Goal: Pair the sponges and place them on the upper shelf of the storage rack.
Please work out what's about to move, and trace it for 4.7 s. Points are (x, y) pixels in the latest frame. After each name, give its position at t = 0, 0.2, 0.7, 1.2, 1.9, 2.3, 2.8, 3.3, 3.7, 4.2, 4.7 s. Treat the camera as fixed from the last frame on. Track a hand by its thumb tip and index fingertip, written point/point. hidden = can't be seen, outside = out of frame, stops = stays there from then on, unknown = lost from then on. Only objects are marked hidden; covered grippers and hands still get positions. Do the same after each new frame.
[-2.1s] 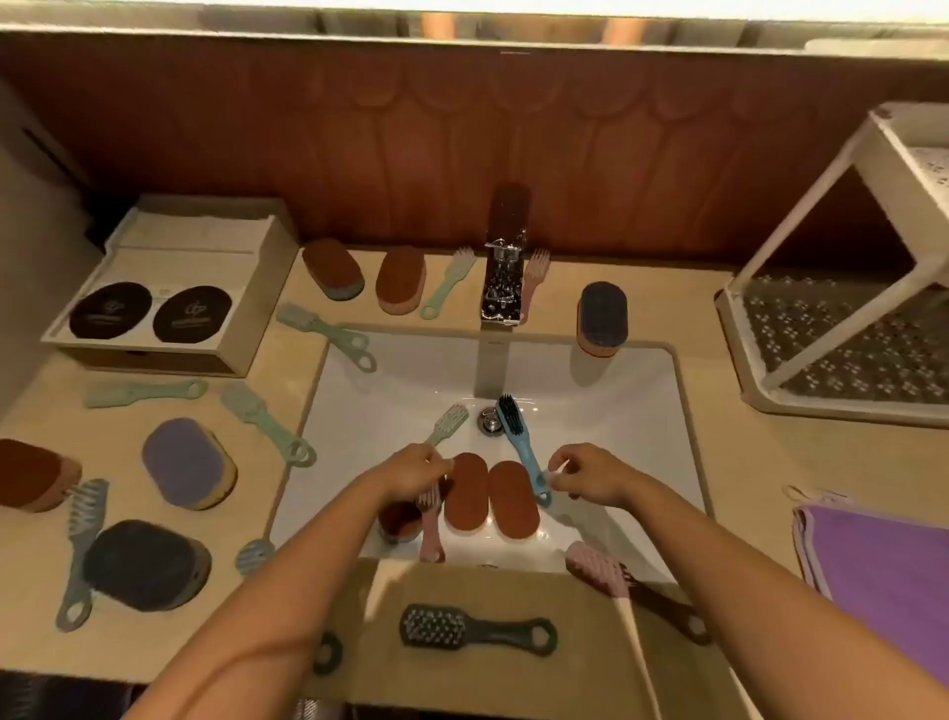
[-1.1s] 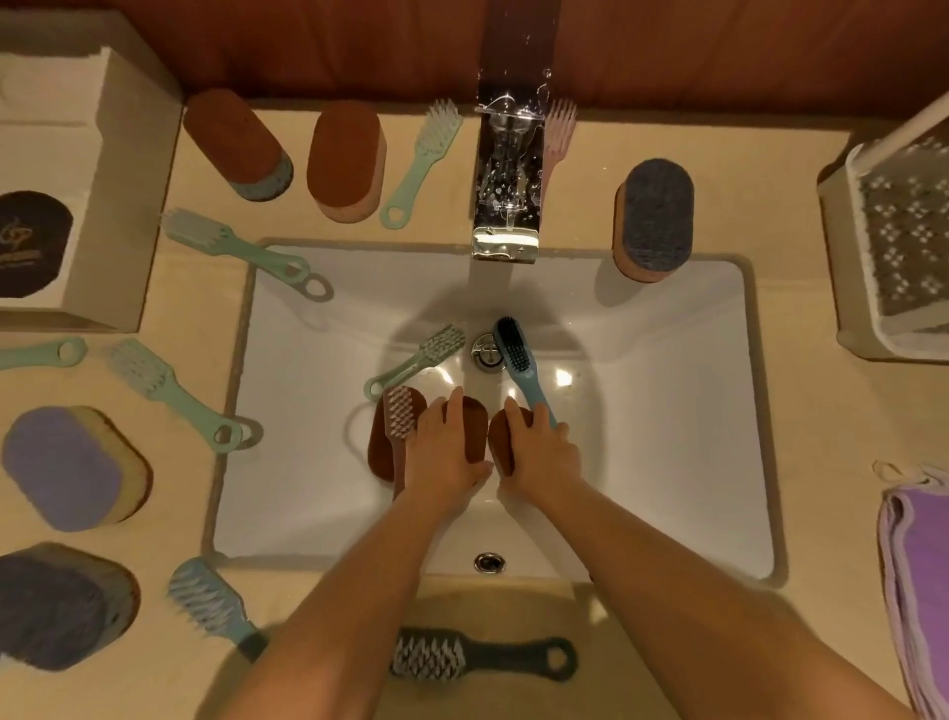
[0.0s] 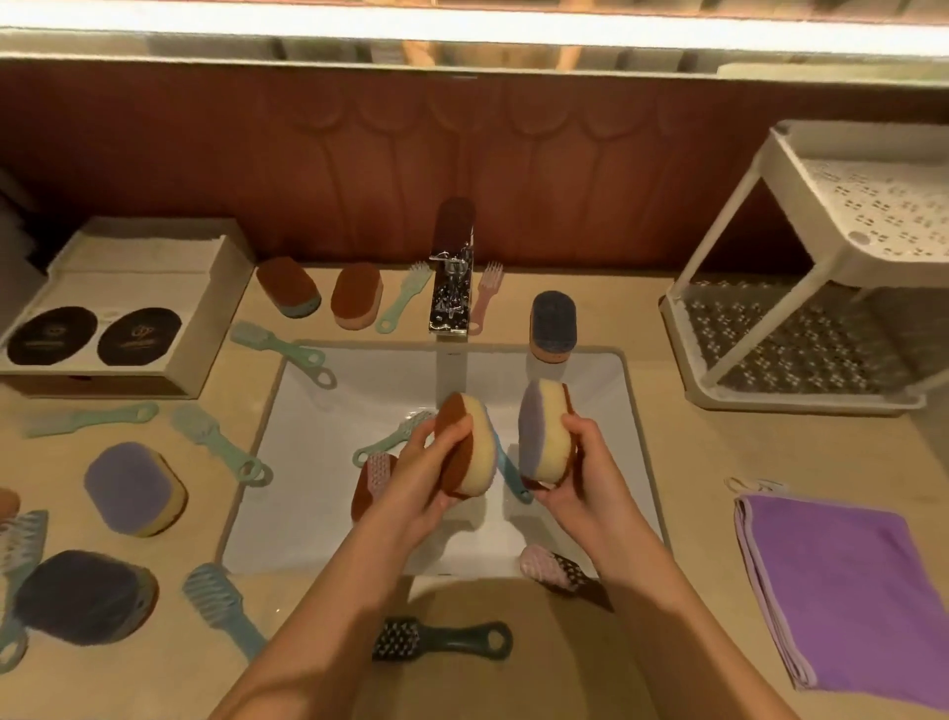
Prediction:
yellow sponge with brown and purple pads: (466, 445) (464, 444) (491, 433) (487, 437) (466, 418) (496, 413) (492, 392) (504, 397) (547, 376) (637, 307) (747, 132)
yellow sponge with brown and purple pads: (546, 432) (539, 428) (539, 432) (528, 434) (503, 434) (498, 476) (493, 441) (506, 442) (546, 421) (633, 352) (738, 193)
left hand: (471, 419)/(461, 411) (479, 417)/(435, 394) (491, 422)/(485, 395) (504, 424)/(493, 397) (493, 423)/(468, 374) (505, 449)/(520, 376) (473, 359)/(466, 355) (487, 376)/(486, 384) (520, 347)/(542, 360) (613, 260)/(621, 298) (758, 104)/(729, 108)
right hand: (554, 417)/(540, 398) (546, 419)/(540, 383) (536, 434)/(557, 379) (524, 430)/(537, 376) (552, 389)/(528, 370) (500, 389)/(499, 341) (510, 373)/(509, 376) (522, 368)/(523, 384) (566, 352)/(564, 382) (662, 285)/(673, 313) (822, 119)/(780, 118)

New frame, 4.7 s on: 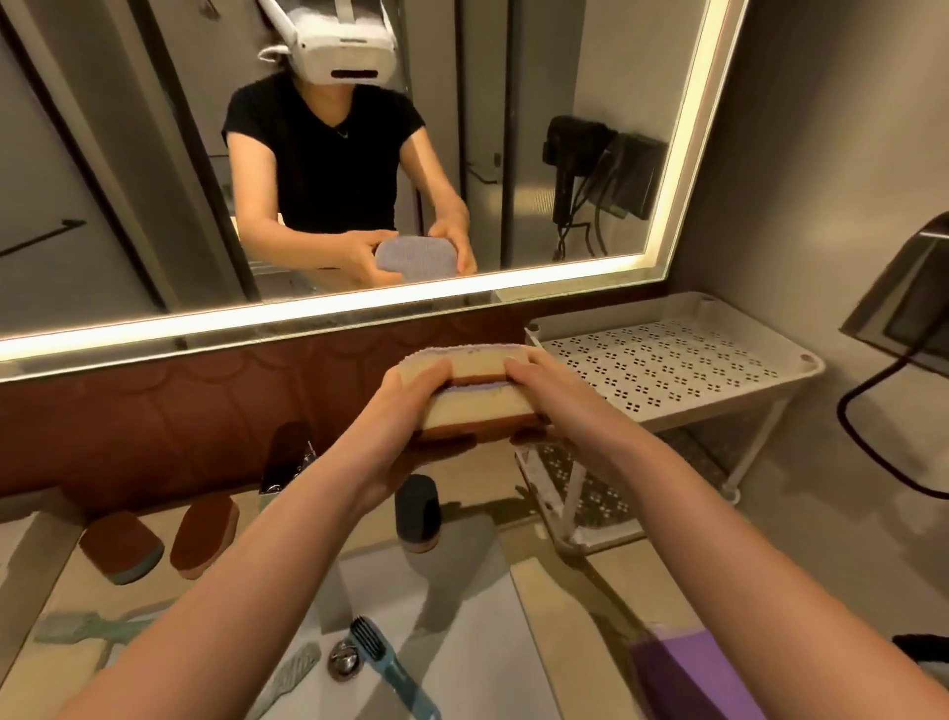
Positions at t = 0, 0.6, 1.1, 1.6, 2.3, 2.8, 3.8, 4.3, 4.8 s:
yellow sponge with brown and purple pads: (469, 367) (583, 305) (600, 310) (569, 318) stops
yellow sponge with brown and purple pads: (477, 411) (594, 339) (604, 340) (582, 340) (591, 334) stops
pink sponge with brown and purple pads: (203, 534) (203, 534) (203, 534) (203, 534) (203, 534) (203, 534) (211, 525) (185, 573) (250, 711)
pink sponge with dark gray and brown pads: (418, 512) (418, 512) (418, 512) (418, 512) (418, 512) (418, 512) (413, 505) (397, 518) (356, 670)
left hand: (452, 362)/(450, 353) (576, 296)/(550, 306) (578, 358)/(534, 317) (580, 358)/(539, 317) (468, 432)/(477, 423) (242, 594)/(248, 591) (231, 524)/(173, 541) (199, 573)/(160, 585) outside/(228, 711)
right hand: (506, 358)/(492, 350) (618, 295)/(617, 297) (629, 300)/(641, 310) (598, 296)/(610, 307) (491, 389)/(489, 390) (386, 543)/(390, 549) (414, 558)/(398, 497) (392, 547)/(395, 502) (384, 652)/(377, 637)

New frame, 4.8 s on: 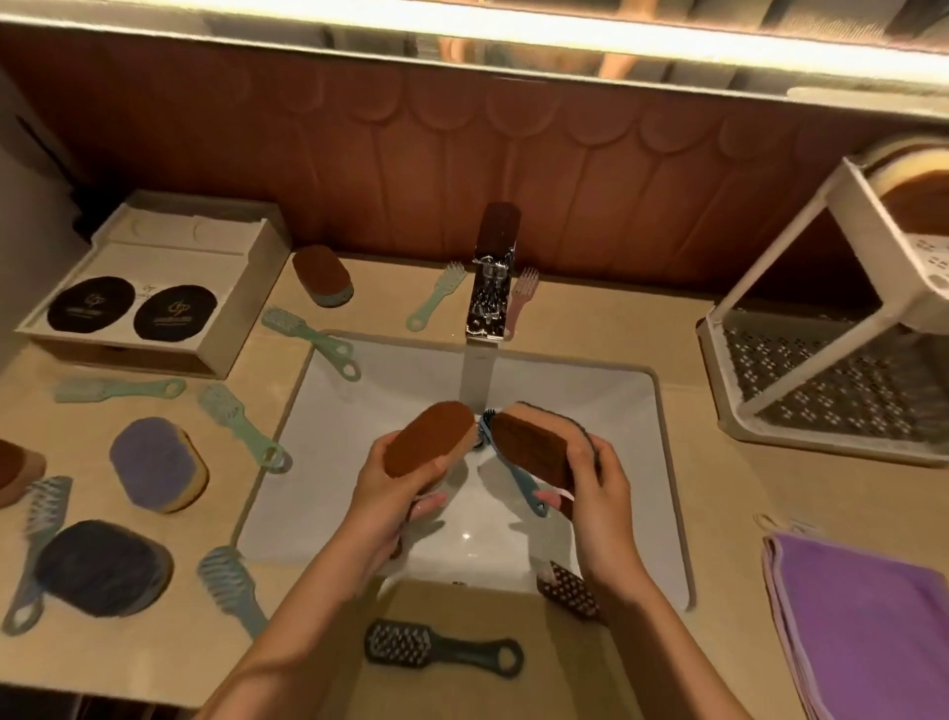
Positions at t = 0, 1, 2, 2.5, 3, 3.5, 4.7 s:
pink sponge with brown and purple pads: (432, 439) (473, 452) (493, 441) (512, 434) (589, 369) (743, 243) outside
pink sponge with dark gray and brown pads: (540, 445) (501, 476) (495, 486) (516, 483) (601, 427) (744, 311) outside
left hand: (444, 461)/(417, 432) (502, 487)/(482, 433) (479, 432)/(455, 408) (496, 420)/(481, 414) (601, 359)/(582, 357) (712, 218)/(684, 238) outside/(941, 204)
right hand: (575, 441)/(563, 428) (562, 424)/(515, 433) (507, 440)/(515, 424) (522, 418)/(532, 418) (625, 361)/(610, 368) (830, 255)/(786, 230) outside

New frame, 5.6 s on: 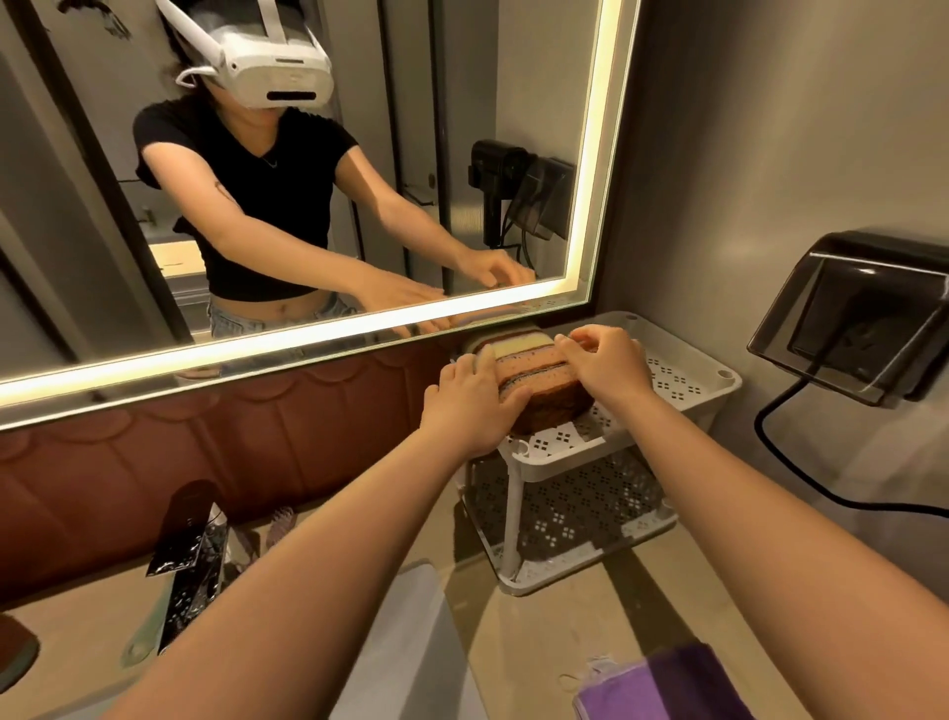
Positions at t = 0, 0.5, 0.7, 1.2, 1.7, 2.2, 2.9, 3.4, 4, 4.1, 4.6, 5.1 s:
left hand: (529, 382)/(492, 342) (395, 453)/(415, 437) (273, 595)/(297, 571) outside outside outside outside outside outside outside outside outside
right hand: (558, 332)/(564, 337) (410, 414)/(400, 412) (324, 528)/(318, 524) outside outside outside outside outside outside outside outside outside

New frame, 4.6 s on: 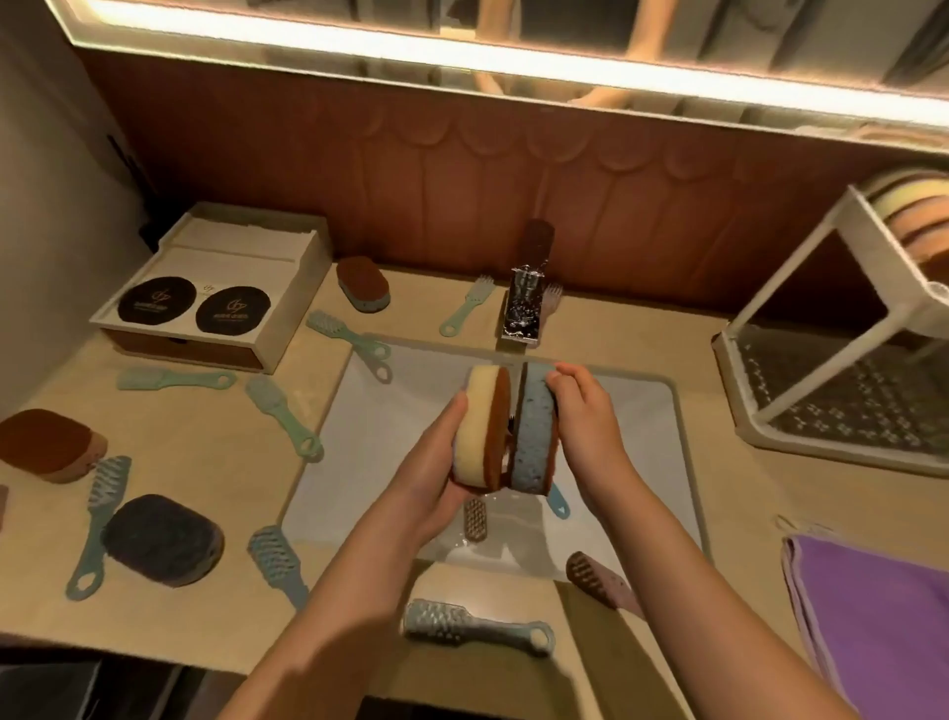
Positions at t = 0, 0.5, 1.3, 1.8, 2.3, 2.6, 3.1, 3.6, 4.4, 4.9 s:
blue sponge with brown and dark gray pads: (534, 428) (596, 458) (588, 497) (589, 462) (590, 465) (601, 464) (671, 396) (868, 271) outside outside
yellow sponge with brown and purple pads: (482, 428) (567, 455) (595, 440) (594, 420) (592, 422) (604, 415) (683, 341) (897, 199) outside outside
left hand: (466, 392)/(507, 398) (554, 410)/(569, 388) (600, 482)/(627, 399) (575, 424)/(549, 400) (593, 411)/(566, 400) (611, 411)/(585, 392) (699, 336)/(665, 319) (898, 174)/(880, 188) outside outside
right hand: (550, 369)/(536, 363) (622, 404)/(609, 392) (602, 416)/(580, 409) (621, 402)/(611, 408) (607, 405)/(610, 403) (616, 401)/(620, 409) (703, 326)/(699, 333) outside/(944, 175) outside outside

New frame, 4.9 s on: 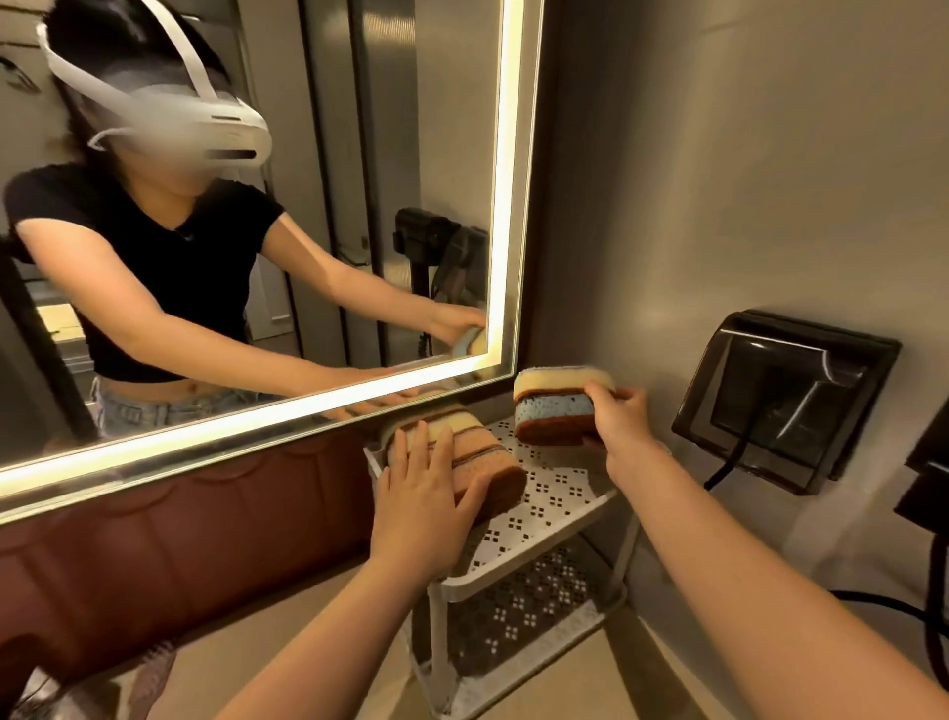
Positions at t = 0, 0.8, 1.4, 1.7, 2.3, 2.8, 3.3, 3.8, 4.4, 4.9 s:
blue sponge with brown and dark gray pads: (558, 417) (513, 418) (519, 417) (519, 417) (519, 417) hidden hidden hidden hidden hidden
yellow sponge with brown and purple pads: (560, 383) (497, 398) (503, 395) (503, 395) (503, 395) hidden hidden hidden hidden hidden
left hand: (483, 467)/(450, 418) (479, 466)/(445, 418) (480, 466)/(449, 422) (450, 457)/(439, 417) outside unknown
right hand: (586, 382)/(609, 389) (519, 372)/(525, 388) (526, 390)/(527, 392) (491, 450)/(488, 442) outside outside outside unknown

